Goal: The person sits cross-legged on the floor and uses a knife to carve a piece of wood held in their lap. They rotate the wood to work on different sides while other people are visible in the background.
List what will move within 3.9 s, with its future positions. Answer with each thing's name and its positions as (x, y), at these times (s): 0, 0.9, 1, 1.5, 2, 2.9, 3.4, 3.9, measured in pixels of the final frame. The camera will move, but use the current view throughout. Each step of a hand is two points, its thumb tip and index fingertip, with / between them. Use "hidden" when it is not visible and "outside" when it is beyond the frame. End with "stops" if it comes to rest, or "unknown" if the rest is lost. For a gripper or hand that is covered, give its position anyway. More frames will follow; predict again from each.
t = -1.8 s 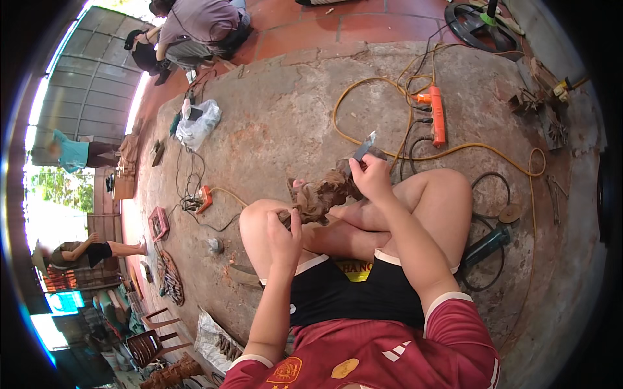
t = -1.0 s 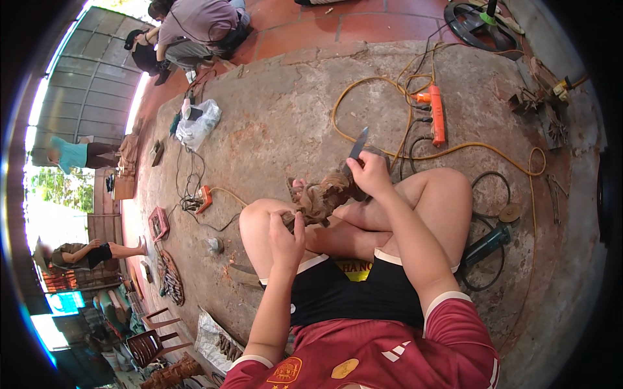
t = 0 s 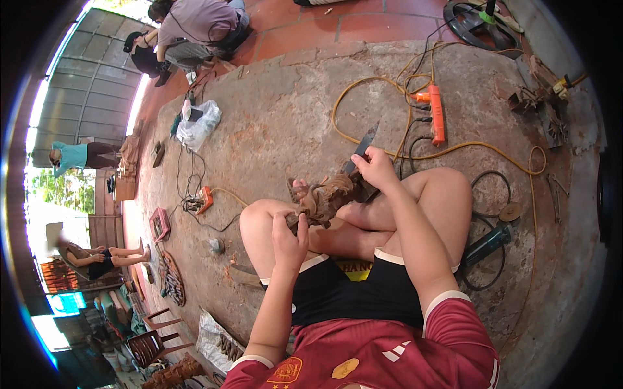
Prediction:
brown carved wooden statue: (330, 194) (327, 195) (326, 199) (328, 198) (339, 168) (320, 201) stops
flat pointed steel knife: (361, 148) (356, 151) (353, 160) (375, 145) (397, 138) (358, 162) (348, 161) (341, 164)
left hand: (303, 216)/(292, 213) (303, 211)/(292, 209) (304, 214)/(293, 212) (317, 207)/(301, 203) (320, 135)/(309, 142) (297, 222)/(288, 217) stops
right hand: (351, 158)/(356, 162) (346, 162)/(352, 169) (346, 167)/(356, 173) (366, 149)/(372, 157) (389, 137)/(392, 147) (347, 170)/(352, 176) (340, 166)/(344, 172) (333, 174)/(338, 180)

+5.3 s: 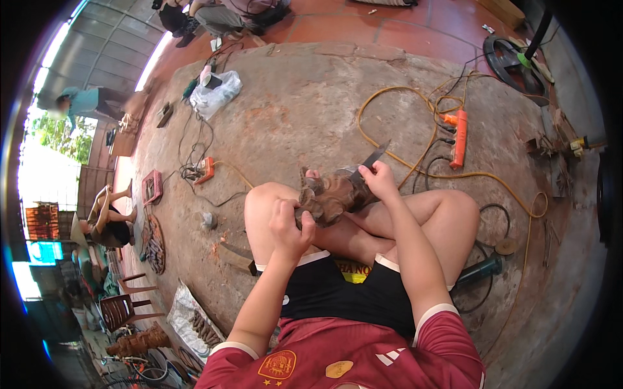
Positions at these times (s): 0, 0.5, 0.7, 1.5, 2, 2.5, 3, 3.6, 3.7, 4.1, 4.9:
brown carved wooden statue: (334, 194) (327, 198) (326, 198) (322, 202) (329, 197) (323, 199) (331, 196) (327, 197) stops
flat pointed steel knife: (370, 160) (368, 163) (376, 160) (362, 168) (377, 162) (368, 165) (372, 162) (362, 165) (369, 163) (364, 163) (357, 166)
right hand: (355, 170)/(359, 176) (359, 167)/(359, 172) (365, 165)/(369, 171) (355, 173)/(358, 181) (363, 165)/(366, 174) (359, 169)/(363, 179) (356, 168)/(360, 177) (352, 171)/(354, 179) (355, 168)/(358, 175) (351, 171)/(354, 179) (341, 185)/(345, 182)

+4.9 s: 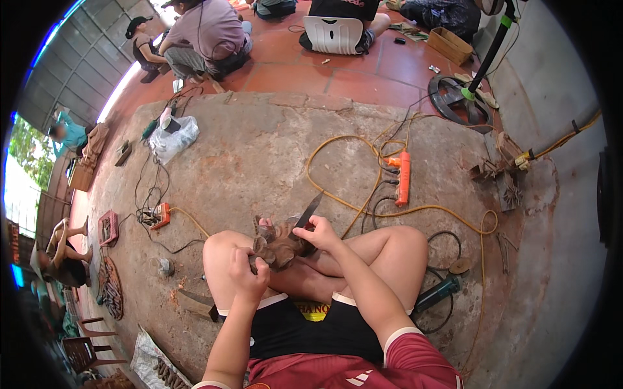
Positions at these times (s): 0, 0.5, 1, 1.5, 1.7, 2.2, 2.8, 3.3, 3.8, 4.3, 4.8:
flat pointed steel knife: (308, 213) (316, 210) (309, 212) (325, 205) (321, 207) (323, 205) (311, 212) (313, 209) (317, 209) (317, 210) (292, 227)
right hand: (294, 231)/(297, 228) (299, 224)/(304, 225) (298, 226)/(303, 228) (310, 218)/(315, 219) (310, 221)/(314, 222) (310, 217)/(314, 218) (298, 224)/(303, 225) (297, 220)/(303, 224) (300, 219)/(307, 223) (301, 219)/(307, 222) (275, 238)/(272, 236)

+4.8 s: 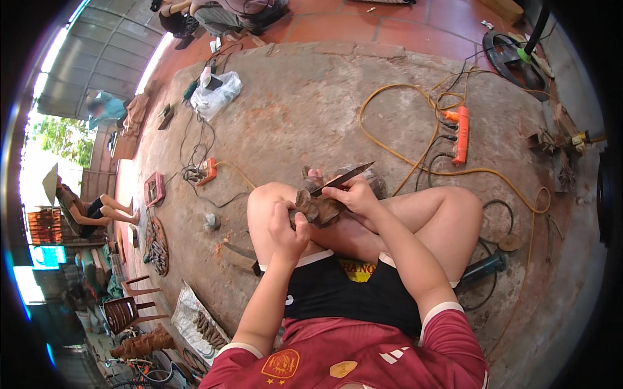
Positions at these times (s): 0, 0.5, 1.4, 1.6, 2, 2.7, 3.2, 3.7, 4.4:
brown carved wooden statue: (328, 202) (323, 203) (349, 177) (351, 169) (354, 175) (343, 166) (339, 169) (343, 169) (345, 169)
flat pointed steel knife: (343, 179) (344, 174) (383, 149) (400, 142) (396, 146) (384, 156) (360, 173) (379, 161) (385, 154)
left hand: (297, 214)/(293, 208) (297, 217)/(291, 211) (336, 168)/(324, 150) (335, 150)/(325, 132) (340, 175)/(327, 151) (321, 147)/(319, 142) (323, 147)/(321, 155) (327, 149)/(323, 153) (330, 148)/(324, 153)
right hand: (324, 190)/(322, 189) (326, 184)/(324, 179) (361, 152)/(357, 150) (378, 142)/(372, 138) (373, 150)/(371, 148) (360, 160)/(360, 155) (348, 170)/(347, 163) (359, 161)/(359, 156) (360, 157)/(359, 152)

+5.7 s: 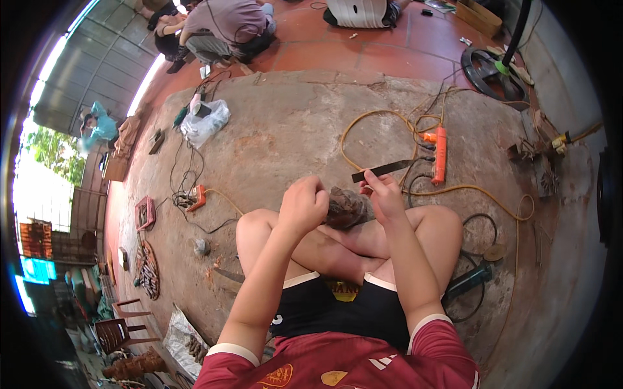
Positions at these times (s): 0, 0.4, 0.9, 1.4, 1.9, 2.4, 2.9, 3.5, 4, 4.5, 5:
brown carved wooden statue: (343, 207) (334, 212) (331, 216) (330, 218) (336, 215) (339, 215) (337, 214) (328, 218) (319, 222) (316, 223) (309, 224)
flat pointed steel knife: (383, 170) (367, 179) (353, 180) (352, 182) (355, 175) (362, 170) (361, 171) (355, 184) (359, 183) (352, 189) (347, 203)
left hand: (319, 191)/(317, 190) (307, 206)/(305, 206) (308, 218)/(307, 216) (311, 219)/(310, 216) (318, 217)/(315, 215) (320, 217)/(318, 216) (320, 218)/(317, 216) (311, 225)/(308, 223) (298, 234)/(297, 232) (293, 236)/(294, 233) (284, 236)/(285, 233)
right hand: (368, 172)/(362, 172) (353, 184)/(351, 188) (336, 193)/(339, 201) (336, 199)/(336, 202) (340, 190)/(341, 198) (346, 183)/(344, 192) (347, 184)/(345, 190) (342, 200)/(336, 198) (339, 202)/(336, 200) (335, 203)/(333, 202) (325, 214)/(322, 213)

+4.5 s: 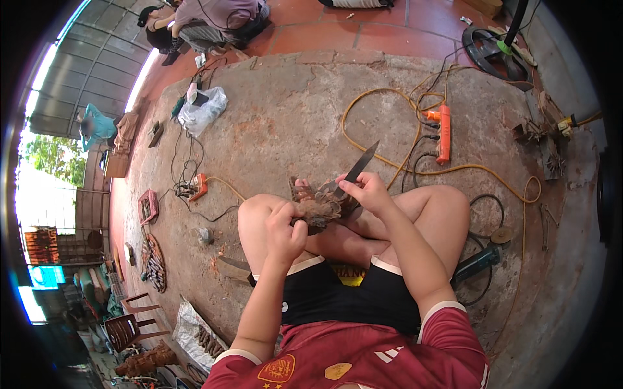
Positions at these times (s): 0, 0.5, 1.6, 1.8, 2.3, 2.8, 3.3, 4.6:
flat pointed steel knife: (356, 169) (351, 184) (353, 177) (347, 180) (345, 184) (343, 186) (342, 186) (351, 185)
left hand: (297, 220)/(298, 217) (287, 221)/(289, 217) (289, 218)/(291, 216) (288, 219)/(289, 216) (291, 219)/(292, 215) (294, 220)/(294, 216) (293, 221)/(294, 218) (285, 216)/(288, 214)
right hand: (339, 184)/(337, 184) (330, 196)/(326, 195) (333, 188)/(327, 193) (330, 193)/(323, 196) (328, 196)/(324, 197) (326, 204)/(326, 198) (327, 201)/(325, 200) (332, 203)/(330, 194)

